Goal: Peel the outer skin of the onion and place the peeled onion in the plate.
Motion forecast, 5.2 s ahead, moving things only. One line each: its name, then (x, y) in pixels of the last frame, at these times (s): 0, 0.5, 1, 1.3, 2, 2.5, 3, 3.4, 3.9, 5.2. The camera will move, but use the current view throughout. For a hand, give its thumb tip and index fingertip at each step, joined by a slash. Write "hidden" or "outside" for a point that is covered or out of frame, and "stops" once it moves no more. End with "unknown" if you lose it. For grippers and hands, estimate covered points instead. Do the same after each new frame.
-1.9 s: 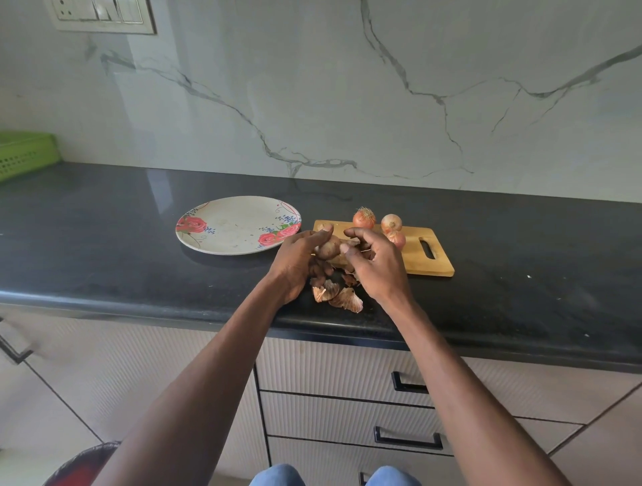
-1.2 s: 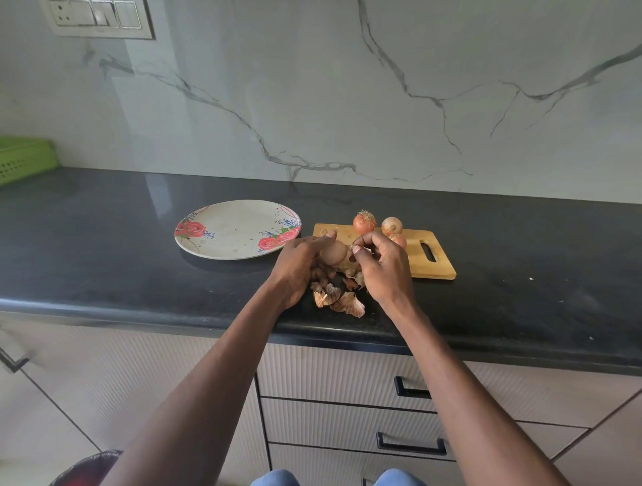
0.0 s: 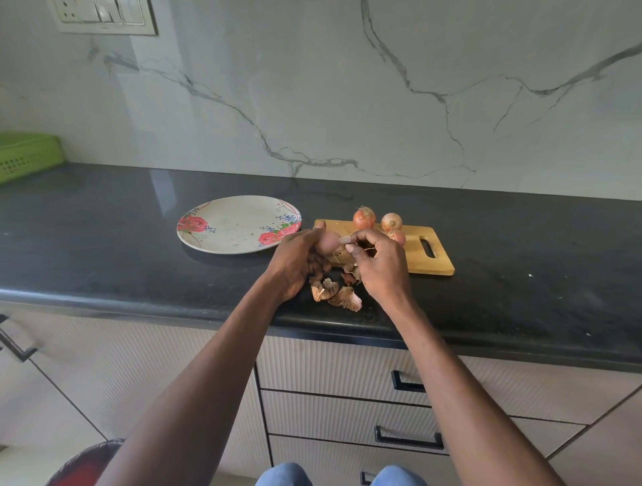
small pinkish-red onion: (328, 243) (328, 242) (337, 239) (336, 239) (336, 239) (340, 239) (341, 243) (333, 235) (337, 236) (328, 232)
left hand: (323, 225)/(332, 240) (322, 230)/(330, 235) (333, 241)/(336, 238) (328, 238)/(336, 234) (328, 240)/(332, 239) (338, 241)/(340, 233) (336, 240)/(343, 242) (327, 233)/(333, 234) (334, 236)/(332, 234) (336, 239)/(330, 223)
right hand: (348, 244)/(346, 241) (358, 245)/(358, 235) (338, 253)/(349, 225) (351, 246)/(352, 234) (358, 244)/(363, 234) (351, 243)/(353, 236) (356, 240)/(351, 243) (359, 240)/(356, 241) (347, 246)/(350, 238) (353, 241)/(352, 240)

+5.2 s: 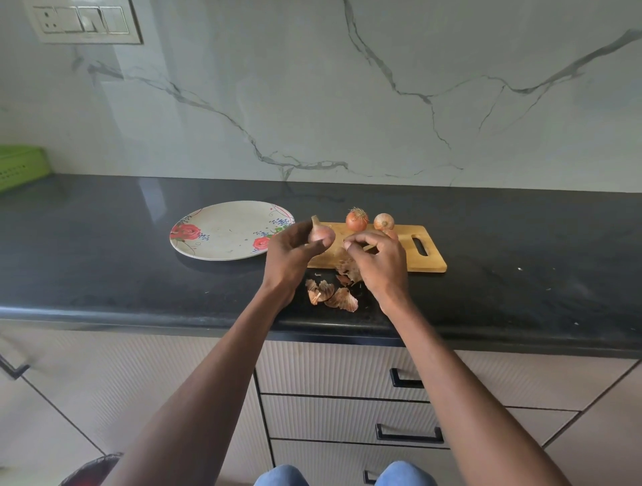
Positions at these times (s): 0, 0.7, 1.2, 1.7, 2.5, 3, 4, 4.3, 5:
small pinkish-red onion: (322, 235) (338, 247) (339, 247) (337, 250) (332, 245) (330, 244) (334, 247) (336, 250) (332, 244)
left hand: (330, 241)/(323, 227) (343, 260)/(343, 236) (341, 253)/(340, 239) (333, 249)/(339, 242) (325, 239)/(330, 236) (325, 239)/(328, 236) (329, 240)/(330, 237) (329, 243)/(332, 242) (336, 244)/(335, 238)

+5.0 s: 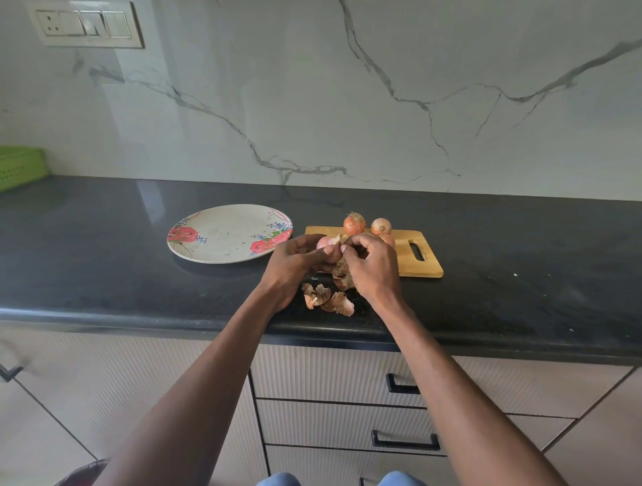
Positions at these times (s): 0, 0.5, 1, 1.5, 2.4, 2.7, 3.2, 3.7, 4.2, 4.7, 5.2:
left hand: (333, 248)/(332, 242) (316, 240)/(325, 241) (312, 240)/(320, 241) (310, 235)/(320, 240) (320, 241)/(324, 242) (316, 241)/(323, 242) (318, 241)/(331, 244) stops
right hand: (343, 246)/(343, 246) (350, 246)/(352, 250) (355, 251)/(357, 258) (334, 248)/(336, 244) (335, 255)/(338, 245) (344, 259)/(343, 252) (340, 248)/(343, 242) (337, 251)/(341, 253) (338, 248)/(340, 243) (343, 246)/(343, 238) (343, 250)/(342, 253)

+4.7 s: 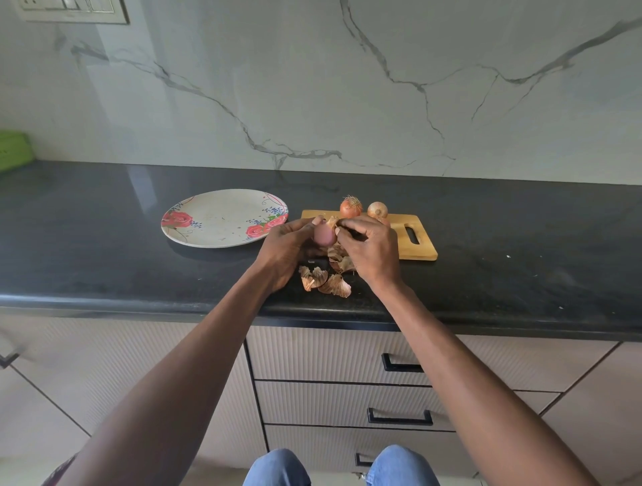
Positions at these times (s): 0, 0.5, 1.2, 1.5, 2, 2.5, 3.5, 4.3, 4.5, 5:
left hand: (318, 222)/(327, 226) (319, 225)/(328, 233) (316, 223)/(320, 218) (322, 221)/(318, 224) (317, 219)/(326, 225) (316, 218)/(327, 230) (317, 219)/(324, 235) (329, 234)/(321, 220) (331, 233)/(329, 221) (331, 239)/(329, 222)
right hand: (340, 229)/(340, 221) (339, 233)/(338, 235) (326, 235)/(333, 218) (338, 227)/(336, 219) (327, 237)/(333, 228) (328, 238)/(330, 227) (330, 243)/(321, 228) (337, 229)/(336, 224) (335, 225)/(337, 214) (340, 227)/(340, 223)

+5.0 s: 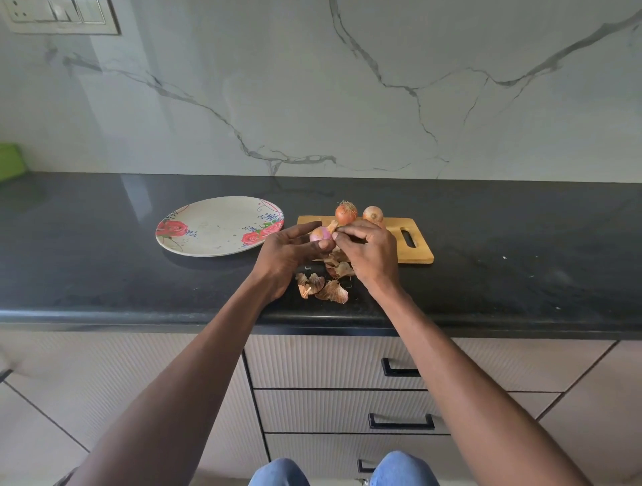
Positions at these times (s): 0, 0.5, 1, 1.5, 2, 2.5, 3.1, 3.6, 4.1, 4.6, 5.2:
small pinkish-red onion: (322, 238) (322, 241) (322, 237) (321, 239) (323, 242) (324, 244) (320, 237) (319, 237) (315, 231) (308, 229) (320, 237)
left hand: (327, 245)/(324, 228) (327, 247)/(326, 230) (318, 239)/(321, 233) (316, 236)/(317, 231) (317, 238)/(316, 234) (320, 239)/(317, 234) (323, 238)/(316, 229) (311, 234)/(317, 232) (301, 232)/(315, 229) (301, 227)/(309, 226) (316, 237)/(320, 225)
right hand: (336, 233)/(336, 229) (334, 237)/(337, 244) (337, 232)/(335, 235) (330, 236)/(332, 229) (332, 239)/(333, 237) (329, 239)/(332, 241) (335, 238)/(333, 238) (334, 234)/(336, 243) (347, 232)/(349, 233) (347, 232)/(357, 223) (328, 237)/(331, 232)

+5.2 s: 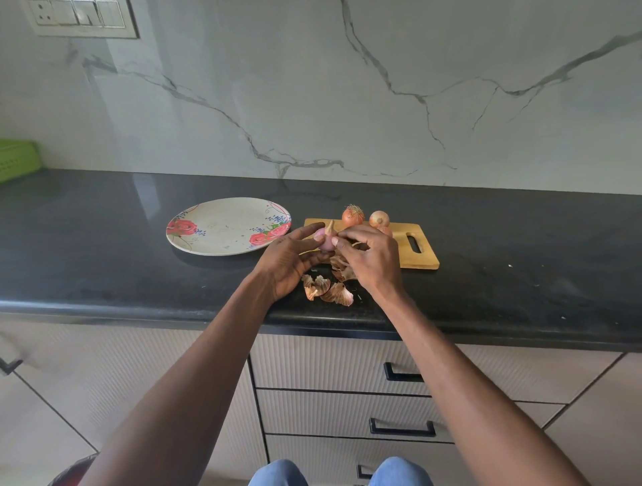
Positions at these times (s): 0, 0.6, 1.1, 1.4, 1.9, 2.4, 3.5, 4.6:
small pinkish-red onion: (327, 240) (332, 243) (336, 235) (339, 235) (338, 239) (338, 239) (340, 239) (345, 234)
right hand: (335, 239)/(338, 235) (342, 241)/(342, 247) (338, 232)/(338, 224) (333, 241)/(343, 223) (334, 244)/(344, 223) (334, 246)/(344, 224) (331, 250)/(344, 223) (337, 242)/(346, 230)

